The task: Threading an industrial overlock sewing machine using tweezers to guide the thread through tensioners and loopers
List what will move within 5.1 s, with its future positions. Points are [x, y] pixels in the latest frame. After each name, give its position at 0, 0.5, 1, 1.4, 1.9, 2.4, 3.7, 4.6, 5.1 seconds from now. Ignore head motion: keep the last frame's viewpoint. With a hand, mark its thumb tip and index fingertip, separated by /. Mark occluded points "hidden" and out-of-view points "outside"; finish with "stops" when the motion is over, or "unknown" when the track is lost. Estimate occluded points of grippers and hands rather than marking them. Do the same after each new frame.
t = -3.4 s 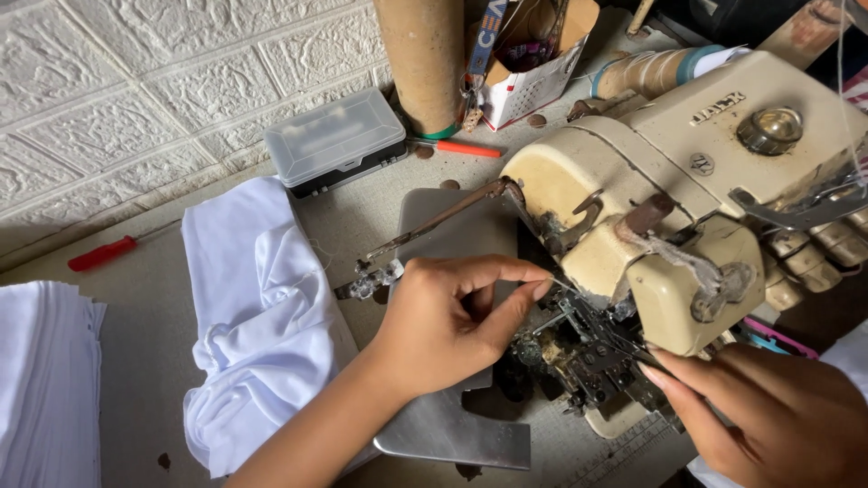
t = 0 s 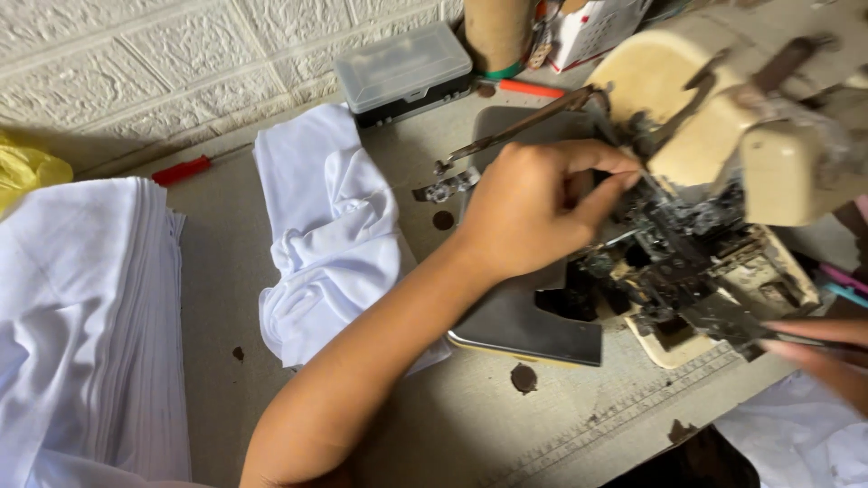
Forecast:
metal tweezers: [803, 342] [791, 286] [750, 257] [746, 251] [724, 249] [715, 242] [673, 229] hidden hidden
left hand: [621, 181]/[641, 176] [626, 178]/[627, 174] [627, 169]/[626, 164] [630, 164]/[628, 162] [629, 166]/[630, 159] [626, 167]/[628, 159] [612, 172]/[626, 167] [609, 171]/[631, 167] [605, 170]/[622, 173]
right hand: [764, 351]/[745, 328] [810, 332]/[808, 296] [746, 249]/[760, 239] [757, 255]/[767, 245] [718, 237]/[721, 228] [712, 243]/[715, 235] [716, 264]/[680, 246] [706, 235]/[710, 223] [728, 248]/[705, 212]

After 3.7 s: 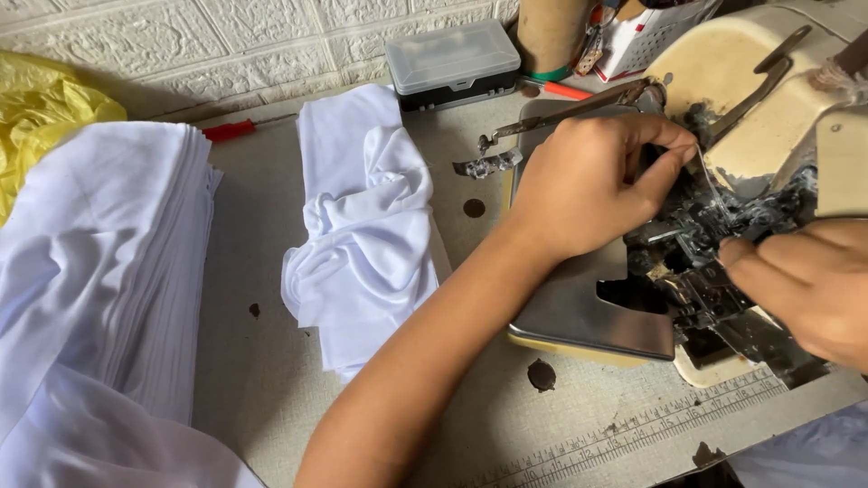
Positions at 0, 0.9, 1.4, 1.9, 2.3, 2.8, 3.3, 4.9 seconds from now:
metal tweezers: [727, 236] hidden hidden hidden hidden hidden [757, 228] hidden
white sewing thread: [708, 174] [709, 169] [703, 169] [699, 163] [699, 155] [704, 154] [708, 143] [669, 160]
left hand: [678, 155]/[691, 153] [675, 154]/[696, 154] [670, 152]/[686, 160] [666, 146]/[683, 160] [671, 147]/[690, 144] [671, 152]/[693, 149] [678, 145]/[692, 145] [657, 154]/[666, 164]
right hand: [773, 276]/[734, 253] [757, 254]/[762, 242] [783, 267]/[760, 226] [746, 259]/[753, 246] [761, 299]/[739, 251] [735, 259]/[737, 246] [790, 315]/[766, 252] unknown

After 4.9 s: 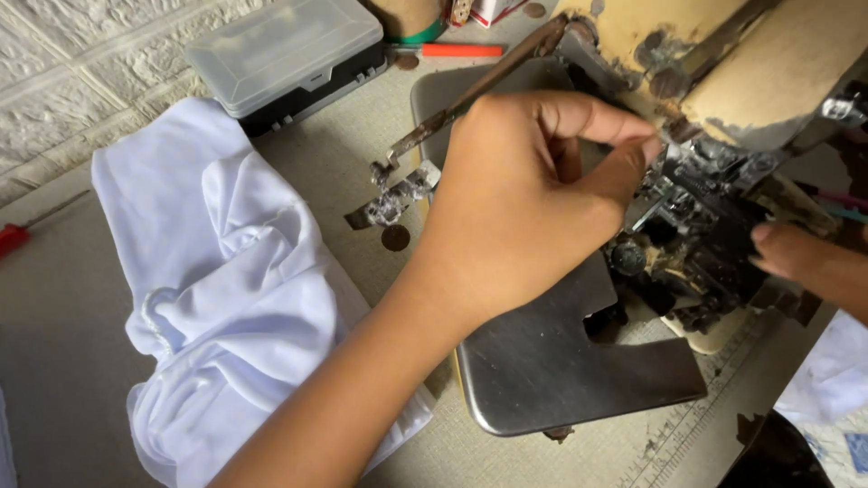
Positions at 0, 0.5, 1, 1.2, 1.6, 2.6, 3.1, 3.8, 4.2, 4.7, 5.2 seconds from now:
metal tweezers: hidden hidden hidden hidden hidden hidden hidden outside [836, 283] [856, 302] outside
white sewing thread: [665, 152] [670, 157] [678, 157] [683, 161] [689, 157] [700, 149] [697, 137] [722, 138] [713, 142] [711, 141] [740, 128]
left hand: [647, 148]/[659, 157] [627, 158]/[663, 152] [638, 158]/[669, 154] [641, 153]/[673, 152] [649, 151]/[679, 151] [655, 152]/[686, 145] [670, 141]/[690, 137] [681, 132]/[670, 141] [672, 135]/[663, 149] [672, 136]/[662, 149] [683, 110]/[660, 128]

